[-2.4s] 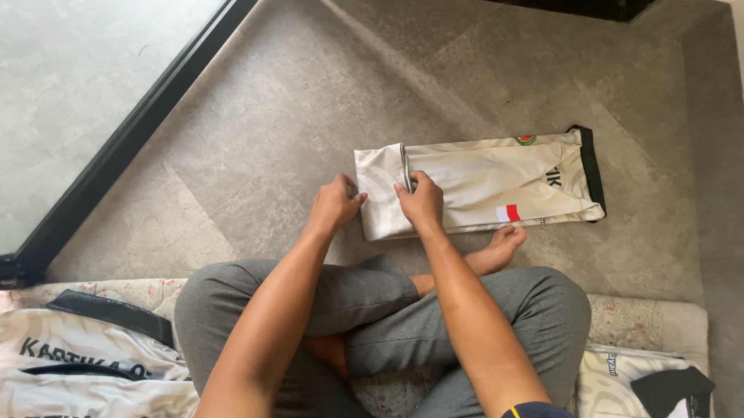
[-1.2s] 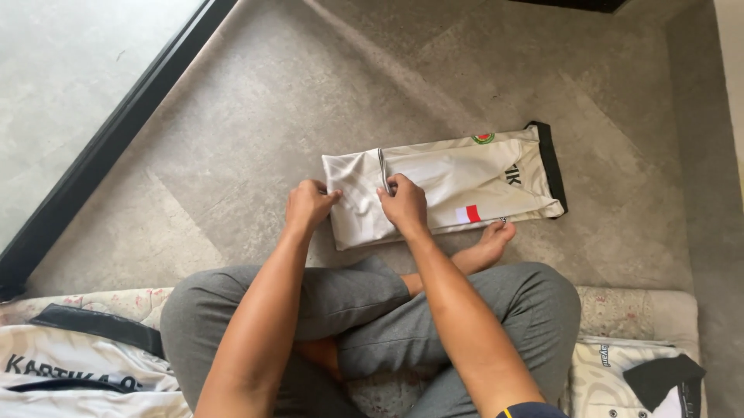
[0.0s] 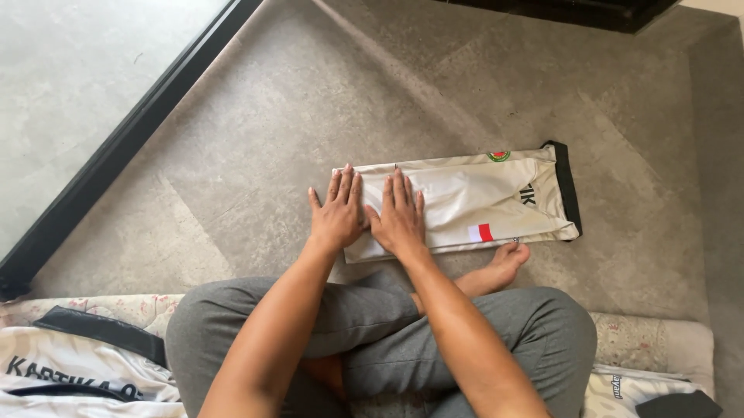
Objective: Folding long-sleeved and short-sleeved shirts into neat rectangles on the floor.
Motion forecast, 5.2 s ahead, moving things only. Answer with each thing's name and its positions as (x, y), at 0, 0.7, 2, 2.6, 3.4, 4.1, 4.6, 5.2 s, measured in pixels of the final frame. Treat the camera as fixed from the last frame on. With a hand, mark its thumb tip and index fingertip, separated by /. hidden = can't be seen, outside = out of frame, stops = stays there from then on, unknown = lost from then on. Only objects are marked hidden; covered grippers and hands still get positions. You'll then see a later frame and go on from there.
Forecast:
white polo shirt with black collar: (456, 203) (453, 202) (448, 199) (449, 201) (449, 199) (440, 196) (454, 195) (413, 196)
left hand: (364, 217)/(357, 175) (348, 207)/(334, 206) (344, 201)/(328, 200) (345, 202)/(330, 199) (347, 196)/(331, 196) (360, 179)/(351, 183) (367, 187)/(355, 187) (339, 174)/(312, 174)
right hand: (366, 208)/(389, 180) (385, 208)/(400, 202) (389, 202)/(404, 181) (359, 212)/(369, 182) (388, 192)/(391, 184) (358, 195)/(364, 180) (431, 189)/(441, 182) (420, 186)/(423, 173)

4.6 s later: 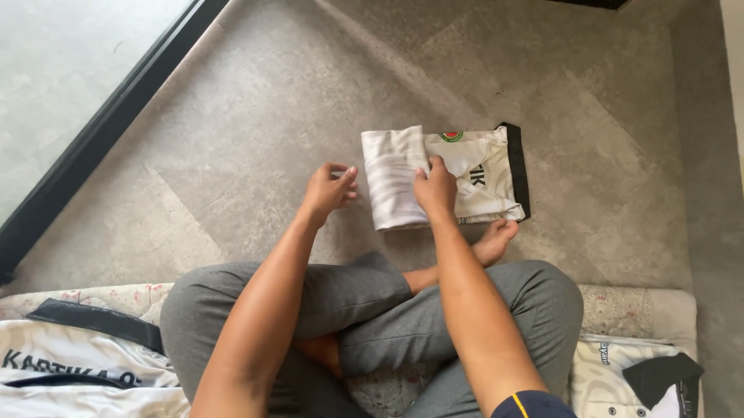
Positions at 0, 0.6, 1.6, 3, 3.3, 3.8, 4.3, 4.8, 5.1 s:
white polo shirt with black collar: (442, 174) (401, 177) (374, 185) (365, 188) (363, 186) (360, 188) (356, 189) (356, 189) (367, 188)
left hand: (354, 168)/(342, 170) (326, 157)/(299, 159) (327, 154)/(335, 185) (339, 184)/(316, 175) (336, 179)/(312, 171) (329, 184)/(304, 172) (362, 185)/(343, 157) (363, 185)/(329, 153) (322, 173)/(296, 150)
right hand: (419, 170)/(428, 162) (407, 166)/(410, 153) (375, 183)/(381, 172) (411, 185)/(413, 177) (410, 184)/(414, 176) (409, 183)/(419, 173) (368, 190)/(380, 160) (367, 189)/(387, 157) (390, 187)/(406, 152)

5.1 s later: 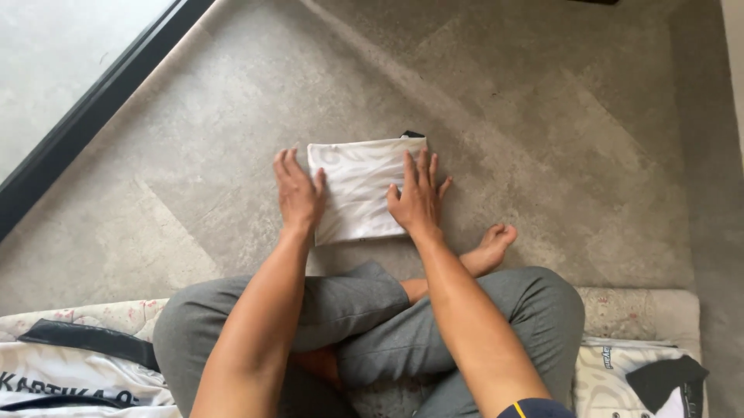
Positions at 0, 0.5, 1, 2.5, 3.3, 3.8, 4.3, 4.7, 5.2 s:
white polo shirt with black collar: (367, 189) (380, 181) (381, 179) (386, 183) (378, 171) (372, 171) (360, 175) (368, 178) (380, 206)
left hand: (323, 174)/(296, 150) (370, 195)/(358, 161) (390, 195)/(362, 159) (426, 241)/(424, 196) (416, 232)/(409, 189) (392, 205)/(395, 194) (357, 183)/(360, 184) (335, 173)/(337, 168) (333, 158)/(334, 161)
right hand: (391, 189)/(407, 154) (381, 196)/(396, 162) (388, 196)/(410, 163) (442, 176)/(462, 168) (418, 197)/(442, 187) (449, 182)/(449, 155) (432, 192)/(434, 171) (415, 176)/(427, 164) (426, 161)/(429, 155)

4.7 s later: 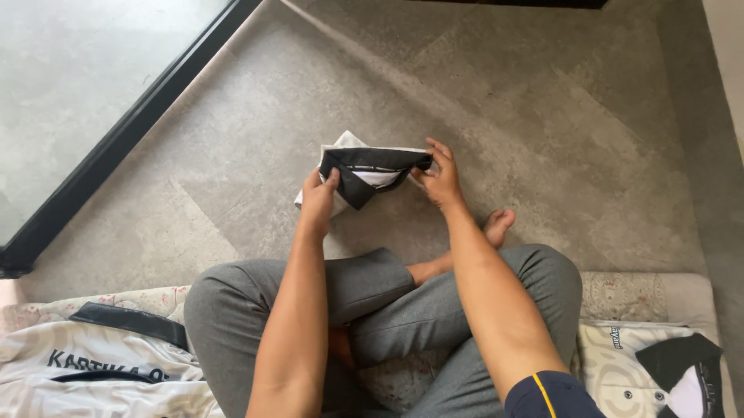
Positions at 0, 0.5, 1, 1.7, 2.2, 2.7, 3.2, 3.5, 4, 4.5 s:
white polo shirt with black collar: (366, 174) (378, 198) (370, 186) (368, 186) (370, 184) (369, 184) (370, 193) stops
left hand: (335, 170)/(337, 166) (332, 156)/(334, 160) (322, 155)/(311, 151) (320, 155)/(315, 150) (322, 155)/(312, 146) (321, 156)/(310, 146) (330, 184)/(317, 178) (331, 211)/(321, 205) (320, 225)/(318, 217) (373, 210)/(361, 182)
right hand: (411, 169)/(421, 158) (418, 153)/(421, 148) (422, 155)/(426, 152) (411, 155)/(413, 148) (417, 145)/(425, 133) (414, 144)/(420, 136) (408, 179)/(419, 167) (405, 199)/(415, 186) (411, 206)/(423, 189) (379, 197)/(377, 172)

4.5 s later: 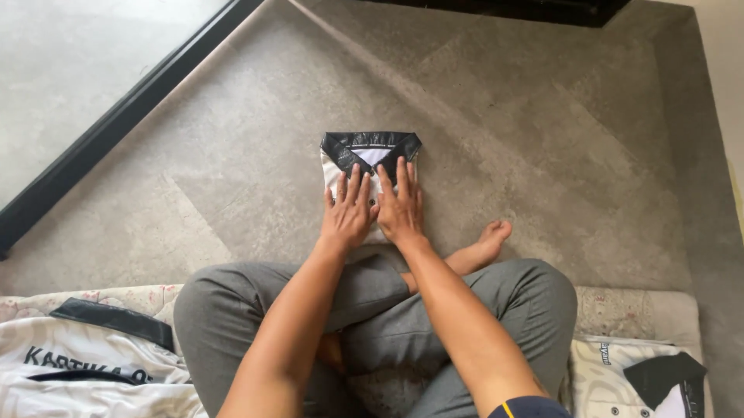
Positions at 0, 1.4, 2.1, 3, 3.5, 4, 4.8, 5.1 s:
white polo shirt with black collar: (372, 190) (372, 192) (371, 193) (384, 196) (484, 191) (672, 313) (638, 415) outside
left hand: (375, 206)/(364, 178) (345, 182)/(326, 167) (343, 191)/(324, 196) (345, 174)/(342, 173) (448, 159)/(441, 149) (716, 277)/(681, 252) (677, 374)/(669, 368) (632, 380)/(631, 358)
right hand: (382, 194)/(381, 169) (414, 173)/(418, 161) (401, 188)/(413, 183) (416, 173)/(430, 165) (549, 176)/(564, 161) (729, 338)/(738, 335) outside outside

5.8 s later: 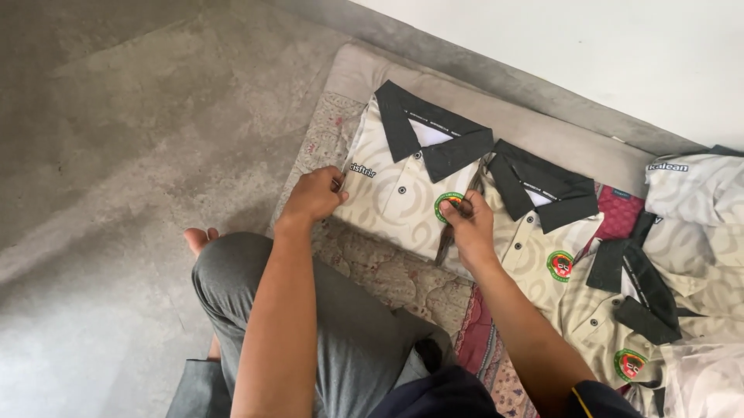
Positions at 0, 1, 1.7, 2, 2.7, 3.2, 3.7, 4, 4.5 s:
white polo shirt with black collar: (410, 176) (408, 176) (408, 182) (391, 184) stops
left hand: (345, 195)/(341, 187) (360, 195)/(348, 173) (402, 239)/(368, 183) (437, 278)/(402, 209) (426, 283)/(402, 213) (429, 285)/(390, 215) (415, 269)/(402, 211) (407, 270)/(402, 212) (407, 266)/(390, 208)
right hand: (441, 202)/(450, 197) (450, 187)/(455, 187) (472, 180)/(491, 166) (381, 153)/(373, 111) (380, 144)/(377, 103) (387, 146)/(382, 104) (417, 134)/(404, 100) (452, 177)/(450, 136) (413, 261)/(435, 227)

